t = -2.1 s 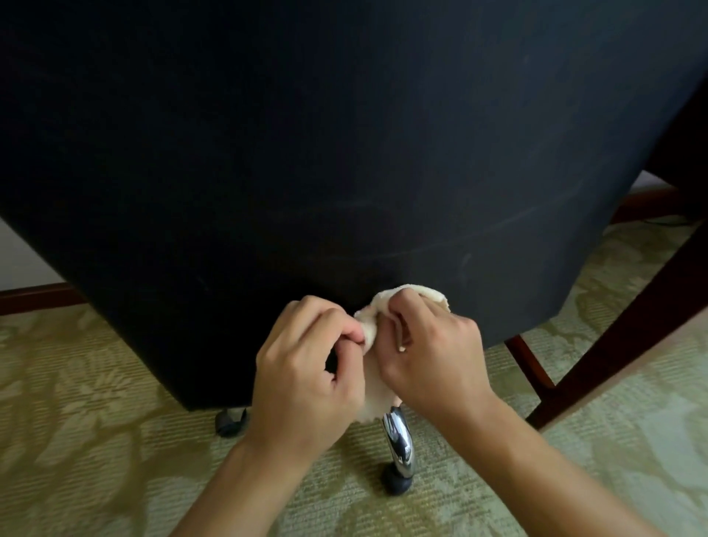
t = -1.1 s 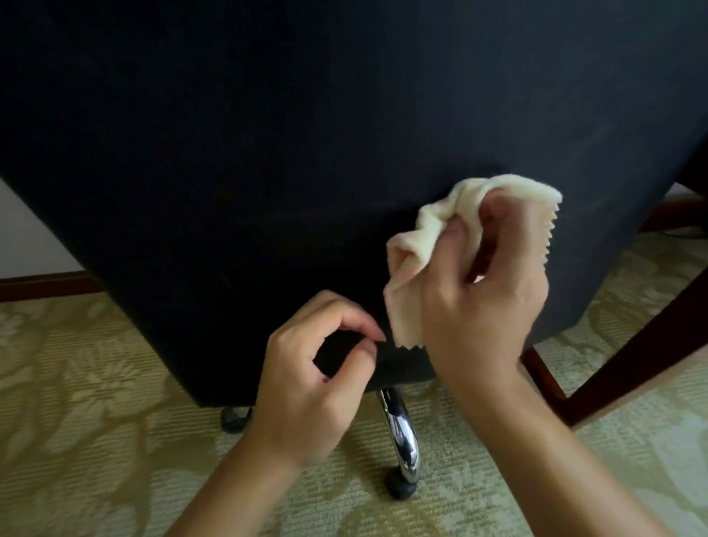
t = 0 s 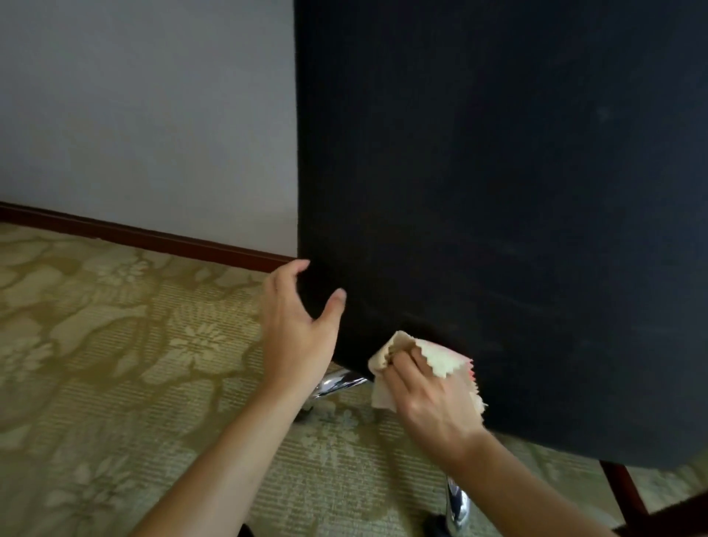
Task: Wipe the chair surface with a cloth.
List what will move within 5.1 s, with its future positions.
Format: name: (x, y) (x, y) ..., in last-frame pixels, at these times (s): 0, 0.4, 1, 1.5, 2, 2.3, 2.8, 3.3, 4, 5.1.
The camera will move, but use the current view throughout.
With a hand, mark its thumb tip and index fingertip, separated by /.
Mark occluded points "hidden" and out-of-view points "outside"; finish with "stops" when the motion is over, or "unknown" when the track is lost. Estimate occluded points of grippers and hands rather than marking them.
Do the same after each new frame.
pale yellow cloth with pink stain: (426, 363) (391, 254) (401, 356) (384, 340) (365, 312) (406, 221) (406, 300) (467, 333) (457, 310) (544, 320)
left hand: (342, 292)/(314, 262) (316, 259)/(315, 271) (320, 265)/(314, 271) (319, 270)/(316, 279) (325, 283)/(321, 289) (327, 281)/(325, 291) (328, 280)/(324, 294) (330, 279)/(323, 288) (430, 307)/(438, 301) (526, 311)/(531, 306)
right hand: (398, 383)/(391, 364) (364, 305)/(350, 258) (366, 390)/(364, 363) (362, 377)/(355, 347) (352, 331)/(346, 312) (396, 224)/(411, 205) (426, 274)/(417, 277) (496, 301)/(487, 307) (467, 315)/(464, 325) (518, 336)/(532, 328)

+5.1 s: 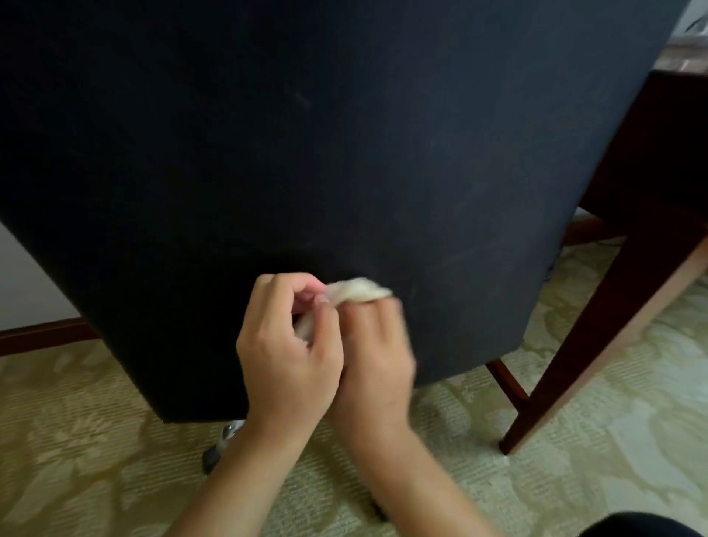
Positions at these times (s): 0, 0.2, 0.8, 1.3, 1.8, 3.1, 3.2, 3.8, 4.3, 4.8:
pale yellow cloth with pink stain: (348, 295) (399, 292) (442, 365) (276, 143) outside (498, 198) (548, 113) (247, 207) (170, 274) outside
left hand: (317, 297)/(320, 290) (327, 284)/(332, 276) (383, 276)/(390, 271) (247, 196)/(260, 183) outside (420, 48)/(431, 57) (427, 60)/(444, 60) outside outside (96, 179)/(106, 164)
right hand: (332, 318)/(340, 306) (401, 297)/(400, 286) (444, 353)/(463, 361) (287, 178)/(281, 172) outside (502, 201)/(491, 212) (561, 116)/(547, 129) (214, 159)/(245, 222) (164, 283)/(128, 265) outside

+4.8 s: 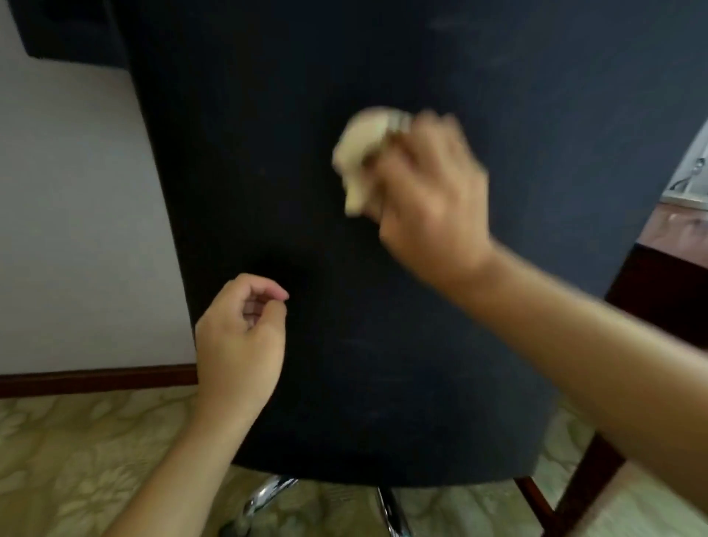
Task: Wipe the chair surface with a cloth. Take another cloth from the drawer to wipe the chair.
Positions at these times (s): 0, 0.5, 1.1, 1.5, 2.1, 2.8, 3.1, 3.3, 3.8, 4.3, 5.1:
pale yellow cloth with pink stain: (363, 150) (429, 288) (435, 394) (483, 395) (414, 194) (395, 140) (349, 347) (349, 426) (541, 368) outside hidden
left hand: (278, 300)/(293, 296) (343, 346)/(359, 346) (395, 348)/(411, 348) (414, 356)/(431, 358) (373, 321)/(392, 319) (331, 330)/(343, 325) (326, 336)/(339, 334) (331, 359)/(348, 356) (553, 355)/(570, 297) outside unknown
right hand: (372, 164)/(375, 158) (434, 302)/(435, 308) (446, 394)/(444, 405) (490, 395)/(481, 400) (455, 196)/(431, 203) (438, 146)/(406, 155) (354, 350)/(352, 364) (365, 416)/(357, 434) unknown

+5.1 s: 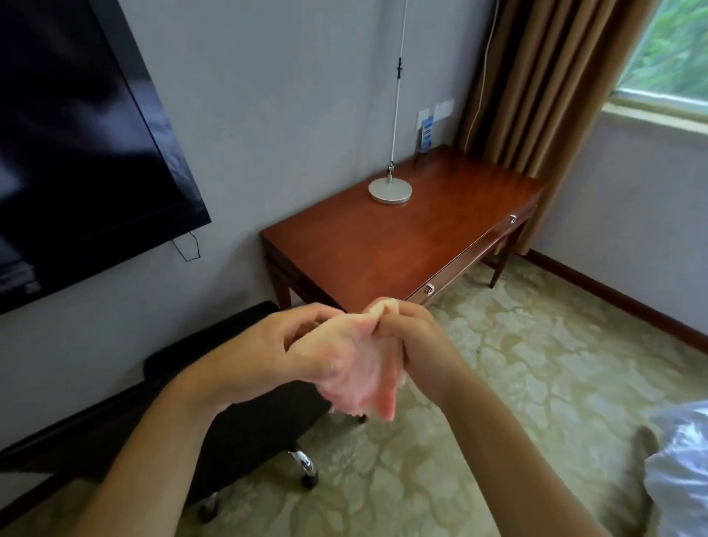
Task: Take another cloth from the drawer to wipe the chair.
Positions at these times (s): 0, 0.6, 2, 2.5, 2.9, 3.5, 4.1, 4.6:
pale yellow cloth with pink stain: (360, 363) (478, 282) (414, 254) stops
wooden desk drawer with metal ring pull: (510, 221) (510, 221) (510, 221) (510, 221) (510, 221) (510, 221) (519, 211) (540, 219)
left hand: (343, 372)/(358, 335) (492, 265)/(489, 264) (443, 238)/(434, 237) (493, 209)/(492, 208) (517, 208)/(510, 209) (516, 220)/(507, 222) (520, 219)/(512, 217) (533, 235)/(524, 236)
right hand: (376, 337)/(367, 337) (505, 253)/(501, 254) (450, 237)/(441, 237) (502, 216)/(496, 216) (524, 215)/(520, 217) (515, 224)/(511, 222) (519, 221)/(520, 220) (559, 240)/(556, 240)

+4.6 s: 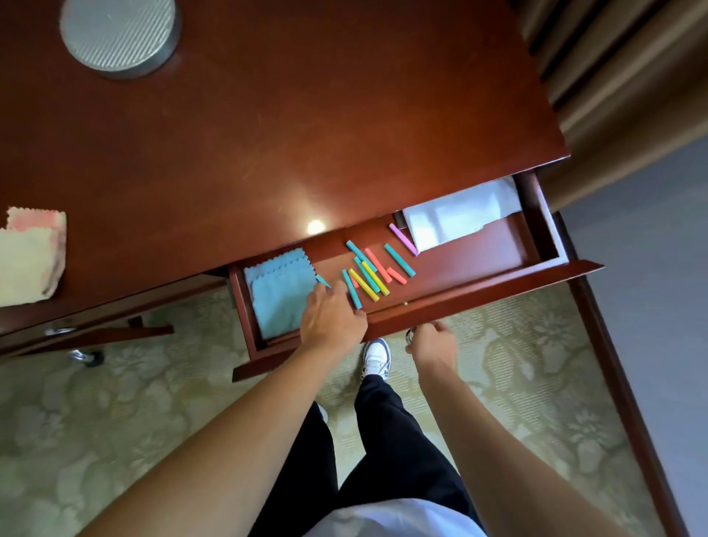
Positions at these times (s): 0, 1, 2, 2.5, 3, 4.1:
blue cloth: (279, 293) (318, 248) outside outside outside outside
wooden desk drawer with metal ring pull: (407, 277) (398, 242) outside hidden hidden hidden
left hand: (356, 306)/(346, 291) (291, 243)/(294, 230) outside outside outside outside
right hand: (419, 337)/(413, 332) (395, 281)/(398, 276) outside outside outside outside

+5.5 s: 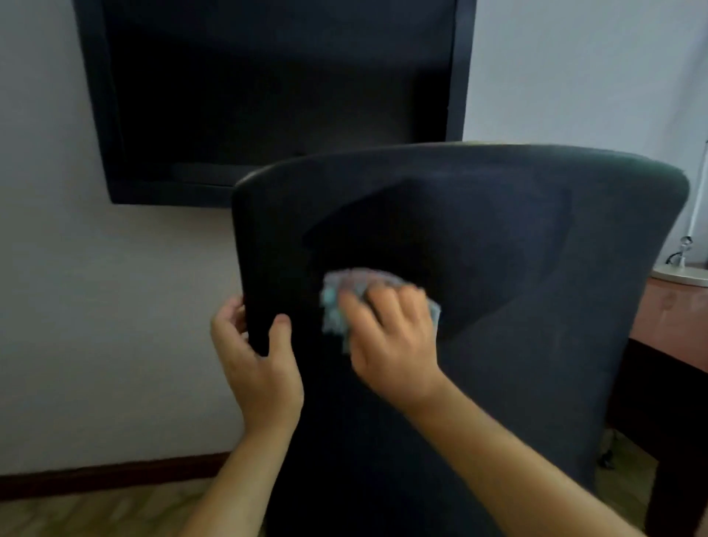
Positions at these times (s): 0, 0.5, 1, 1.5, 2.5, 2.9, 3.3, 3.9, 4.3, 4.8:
blue cloth: (365, 299) (280, 242) (265, 368) (315, 500) (432, 238) (418, 458) (484, 252) (530, 226) (502, 472) (583, 344)
left hand: (285, 313)/(251, 298) (252, 370)/(263, 374) (250, 395)/(259, 413) (235, 412)/(245, 415) (358, 425)/(334, 380) (369, 439)/(352, 391) (430, 366)/(410, 315) (456, 348)/(445, 299) (487, 353)/(477, 302) (526, 378)/(540, 331)
right hand: (357, 308)/(345, 288) (279, 248)/(273, 228) (270, 375)/(256, 355) (310, 519)/(300, 504) (451, 236)/(426, 233) (412, 474)/(396, 468) (496, 263)/(475, 248) (552, 226)/(534, 210) (495, 473)/(482, 462) (564, 359)/(566, 341)

